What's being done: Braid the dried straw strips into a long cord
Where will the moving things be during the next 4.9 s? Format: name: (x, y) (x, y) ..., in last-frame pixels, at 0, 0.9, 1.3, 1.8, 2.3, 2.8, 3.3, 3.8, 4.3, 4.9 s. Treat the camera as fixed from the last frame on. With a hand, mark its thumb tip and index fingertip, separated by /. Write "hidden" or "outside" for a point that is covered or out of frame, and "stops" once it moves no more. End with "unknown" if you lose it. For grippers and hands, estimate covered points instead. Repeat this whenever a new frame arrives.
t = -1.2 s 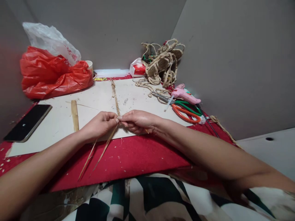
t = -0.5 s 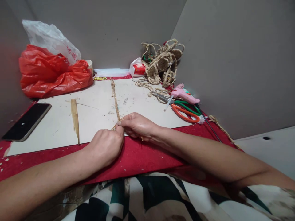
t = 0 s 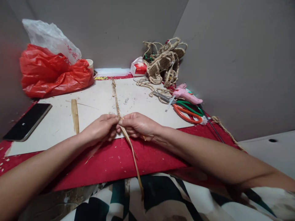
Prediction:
wide dried straw strip: (75, 117) (75, 117) (75, 117) (75, 117) (75, 117) (75, 117) (75, 117) (75, 117) (75, 117) (87, 135)
left hand: (119, 118)/(119, 126) (122, 122)/(116, 127) (123, 122)/(120, 129) (122, 122)/(113, 128) (123, 123)/(120, 129) (125, 123)/(122, 129) (125, 128)/(126, 131) (123, 126)/(124, 131) (115, 127)/(112, 133) (78, 106)/(73, 106)
right hand: (119, 123)/(120, 129) (123, 124)/(129, 131) (126, 122)/(127, 130) (122, 129)/(125, 136) (120, 139)/(131, 145) (117, 120)/(123, 131) (119, 123)/(129, 129) (119, 126)/(127, 129) (119, 126)/(120, 131) (118, 128)/(120, 133)

